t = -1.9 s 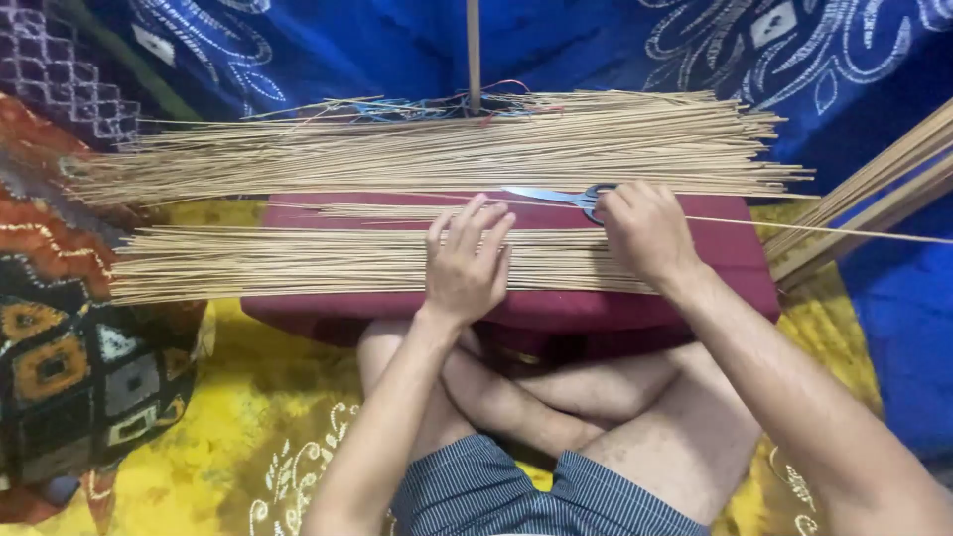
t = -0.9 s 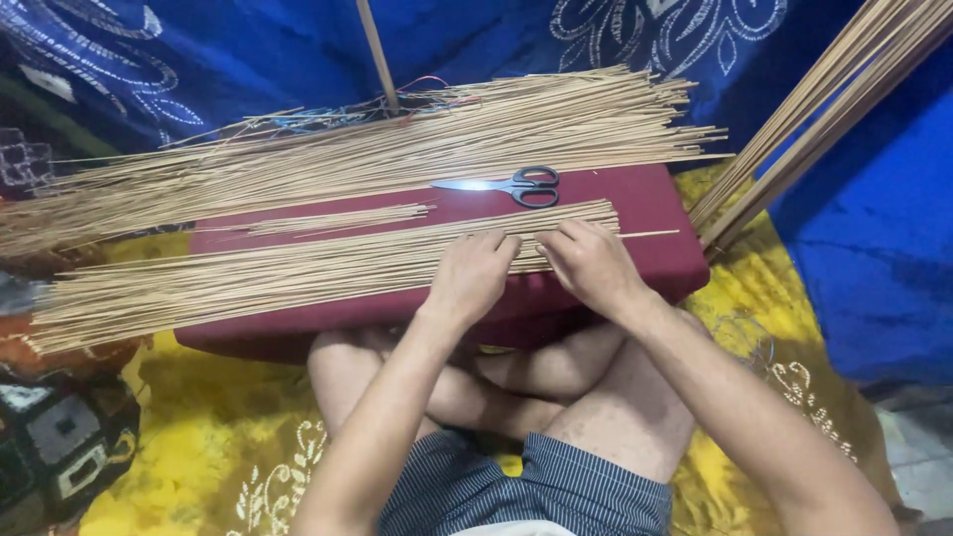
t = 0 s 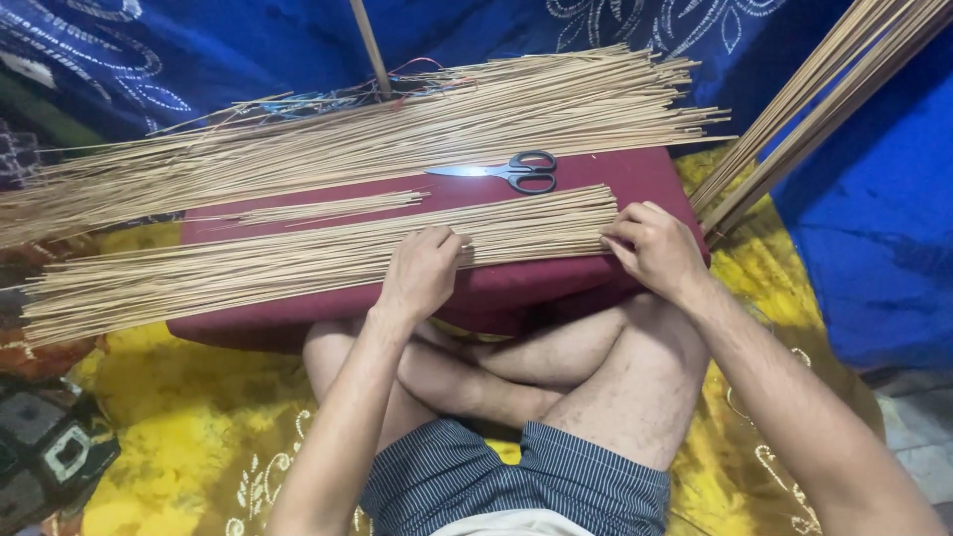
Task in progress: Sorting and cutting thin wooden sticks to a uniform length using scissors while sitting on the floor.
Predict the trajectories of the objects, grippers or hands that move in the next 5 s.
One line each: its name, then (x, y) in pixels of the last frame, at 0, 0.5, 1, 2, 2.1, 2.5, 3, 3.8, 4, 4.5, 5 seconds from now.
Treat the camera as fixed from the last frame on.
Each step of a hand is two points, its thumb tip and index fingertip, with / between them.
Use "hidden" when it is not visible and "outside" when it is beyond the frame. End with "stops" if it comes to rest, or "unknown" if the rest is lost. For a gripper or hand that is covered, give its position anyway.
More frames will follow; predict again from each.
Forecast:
long thin wooden stick: (343, 274) (341, 275) (342, 274) (351, 268) (351, 268) (356, 281) (364, 277) (420, 266) (440, 268) (516, 270) (567, 280)
thin wooden measuring stick: hidden hidden hidden (374, 264) (374, 264) (384, 274) (394, 270) (440, 265) (458, 267) (539, 271) (589, 285)
left hand: (463, 255)/(464, 246) (460, 250)/(461, 247) (448, 250)/(459, 242) (456, 254)/(469, 252) (459, 255)/(471, 255) (462, 260)/(476, 267) (485, 265)/(495, 268) (460, 267)/(467, 268) (485, 270)/(490, 271) (455, 269)/(460, 272) (427, 269)/(431, 273)
right hand: (607, 242)/(607, 236) (609, 244)/(610, 239) (609, 242)/(608, 233) (622, 216)/(646, 186) (623, 215)/(648, 186) (632, 217)/(664, 188) (582, 243)/(584, 205) (550, 278)/(537, 267) (531, 274)/(519, 270) (531, 284)/(525, 278) (548, 285)/(541, 279)

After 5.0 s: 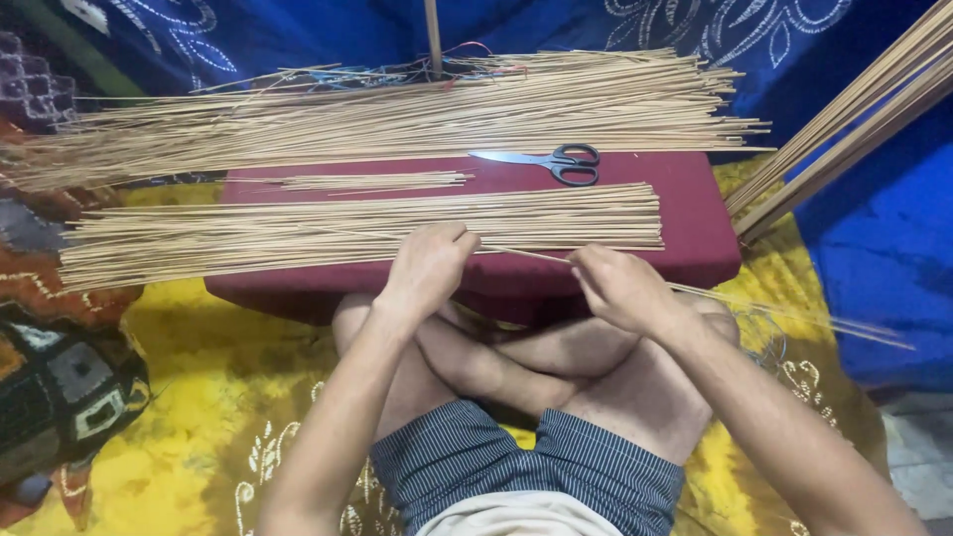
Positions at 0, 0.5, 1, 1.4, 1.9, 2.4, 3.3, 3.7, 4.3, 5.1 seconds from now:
black-handled scissors: (546, 161) (546, 161) (546, 161) (546, 161) (546, 161) (546, 161) (549, 159) (559, 165) (551, 190) (519, 200)
long thin wooden stick: (603, 270) (654, 307) (673, 317) (652, 323) (619, 327) (587, 336) (575, 326) (585, 332) (589, 339) (587, 342)
thin wooden measuring stick: (625, 275) (691, 325) (703, 330) (675, 336) (635, 337) (602, 352) (593, 343) (602, 353) stops
left hand: (464, 246)/(467, 251) (459, 243)/(463, 247) (462, 235)/(467, 243) (456, 221)/(436, 216) (454, 203)/(453, 187) (456, 208)/(459, 189) (478, 226)/(486, 211) (498, 225)/(507, 213) stops
right hand: (583, 273)/(575, 266) (572, 281)/(559, 273) (563, 276)/(542, 267) (573, 273)/(553, 266) (560, 284)/(543, 282) (554, 299)/(537, 295) (589, 176)/(591, 160) (596, 196)/(599, 185) (585, 230)/(606, 211) (550, 222)/(582, 209)

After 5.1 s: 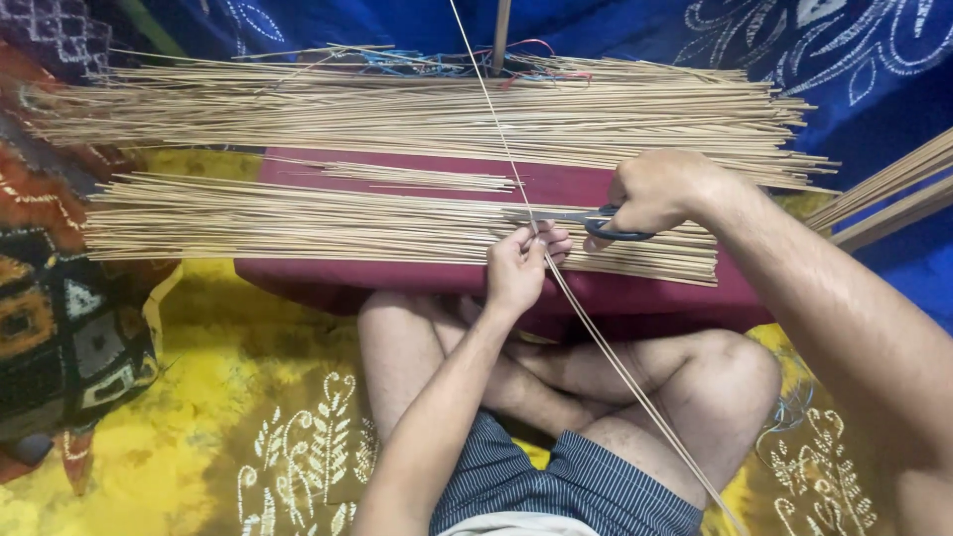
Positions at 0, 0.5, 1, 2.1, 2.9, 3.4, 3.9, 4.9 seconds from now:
black-handled scissors: (578, 217) (579, 217) (580, 204) (611, 174) stops
long thin wooden stick: (619, 368) (621, 371) (624, 381) (641, 376) (773, 302) (619, 257) (509, 241) hidden
thin wooden measuring stick: (631, 387) (633, 389) (628, 392) (645, 381) (777, 306) (623, 259) (514, 243) hidden
left hand: (543, 239)/(554, 223) (546, 239)/(558, 226) (544, 238)/(556, 224) (497, 203)/(508, 186) (545, 259)/(548, 255) (485, 244)/(481, 241) (489, 245)/(496, 239) (538, 211)/(540, 214)
right hand: (603, 242)/(637, 232) (609, 243)/(627, 224) (599, 240)/(633, 213) (582, 281)/(577, 308) (585, 265)/(571, 264) (656, 266)/(641, 258) (657, 264)/(649, 256) (716, 228)/(722, 216)

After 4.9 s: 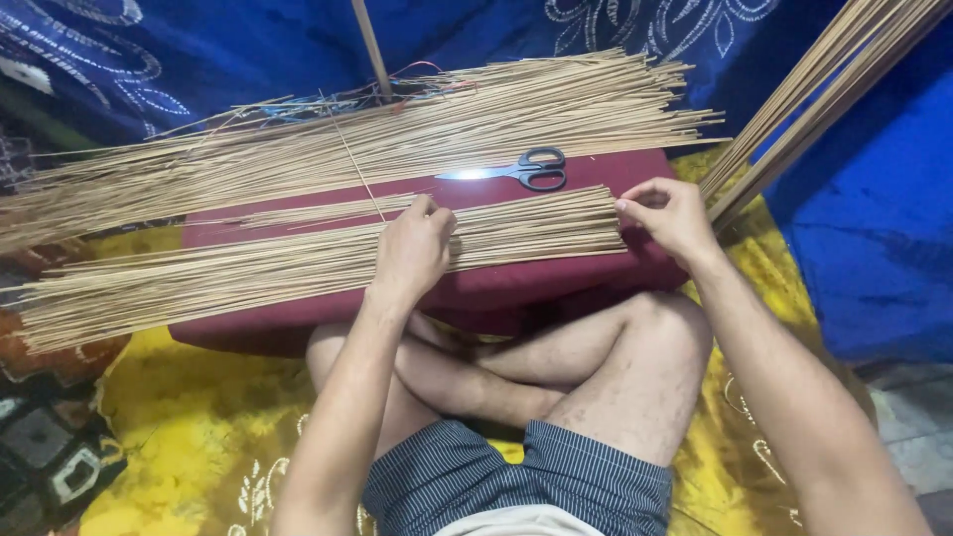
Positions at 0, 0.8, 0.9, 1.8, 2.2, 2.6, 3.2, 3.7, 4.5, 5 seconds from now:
short wooden stick offcut: (357, 168) (357, 168) (357, 168) (337, 167) (312, 182) hidden hidden hidden hidden hidden
long thin wooden stick: hidden hidden hidden hidden hidden hidden hidden hidden (561, 197) (405, 248)
left hand: (446, 228)/(449, 230) (446, 236)/(445, 230) (444, 235)/(441, 230) (344, 243)/(346, 244) (341, 241)/(345, 242) (341, 244)/(344, 245) (342, 242)/(345, 242) (341, 243)/(345, 244) (414, 262)/(411, 244) (371, 266)/(389, 245)
right hand: (620, 207)/(623, 195) (638, 204)/(636, 197) (646, 204)/(639, 198) (385, 227)/(404, 230) (421, 213)/(422, 208) (439, 198)/(441, 193) (431, 181)/(433, 177) (428, 173)/(434, 176) (475, 216)/(477, 219) (557, 233)/(548, 229)

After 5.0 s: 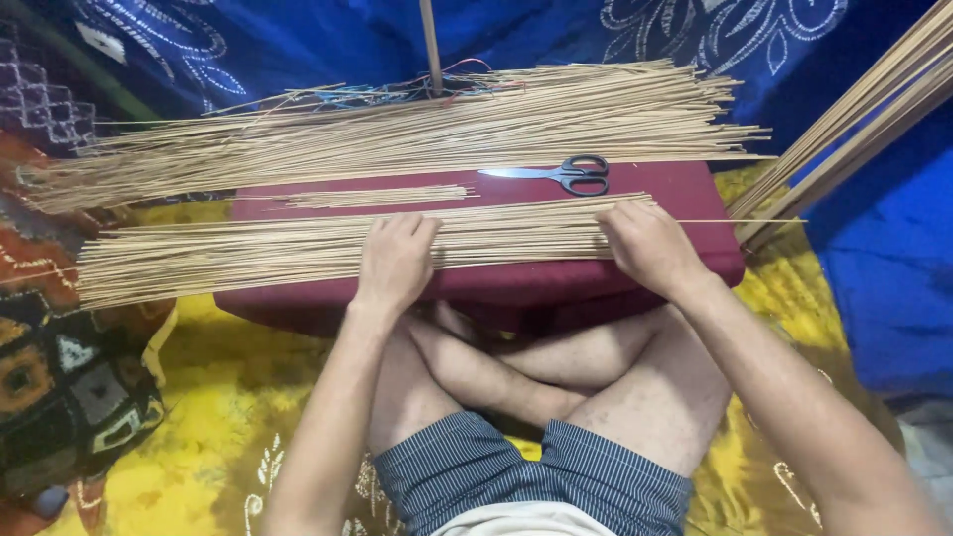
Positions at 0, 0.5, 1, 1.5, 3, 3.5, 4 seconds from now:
long thin wooden stick: (454, 228) (409, 246) (396, 217) (396, 222) (403, 239) (444, 248) (505, 243)
thin wooden measuring stick: hidden hidden hidden hidden (422, 236) (463, 248) (523, 243)
left hand: (419, 243)/(439, 224) (532, 248)/(534, 245) (503, 208)/(503, 208) (492, 217)/(497, 216) (497, 230)/(490, 239) (539, 249)/(538, 253) (468, 246)/(467, 248)
right hand: (608, 225)/(599, 220) (557, 251)/(552, 244) (670, 206)/(667, 196) (656, 215)/(658, 211) (678, 213)/(694, 193) (594, 256)/(584, 238) (654, 252)/(641, 244)

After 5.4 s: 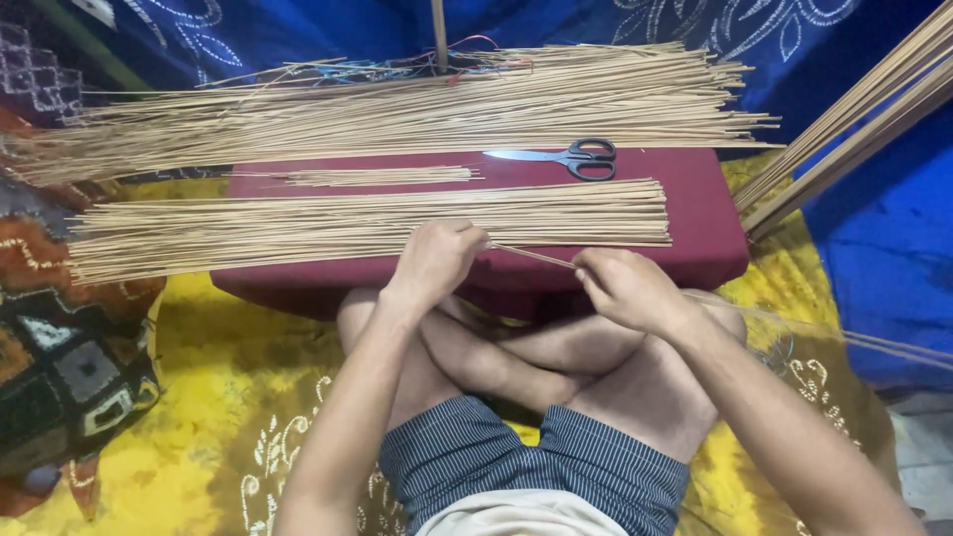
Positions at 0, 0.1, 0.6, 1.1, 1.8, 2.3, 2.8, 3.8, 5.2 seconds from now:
black-handled scissors: (563, 156) (563, 156) (563, 156) (563, 156) (569, 163) (558, 169) (505, 186) (488, 198) (549, 155)
long thin wooden stick: (648, 286) (677, 315) (648, 321) (628, 327) (600, 316) (604, 319) (602, 322) (606, 332) (595, 306)
thin wooden measuring stick: (667, 293) (700, 323) (673, 335) (654, 343) (626, 333) (627, 336) (620, 334) (621, 343) (600, 311)
left hand: (477, 244)/(478, 248) (491, 251)/(493, 259) (449, 232)/(439, 223) (461, 220)/(471, 204) (469, 221)/(481, 213) (470, 217)/(481, 208) (473, 220)/(484, 209) (478, 223)/(490, 213) (428, 202)/(440, 187)
right hand: (584, 275)/(579, 275) (559, 275)/(547, 272) (565, 270)/(550, 278) (550, 274)/(539, 284) (599, 181)/(600, 166) (594, 196)/(604, 176) (529, 217)/(572, 186) (528, 210)/(547, 191) (523, 271)/(525, 286)

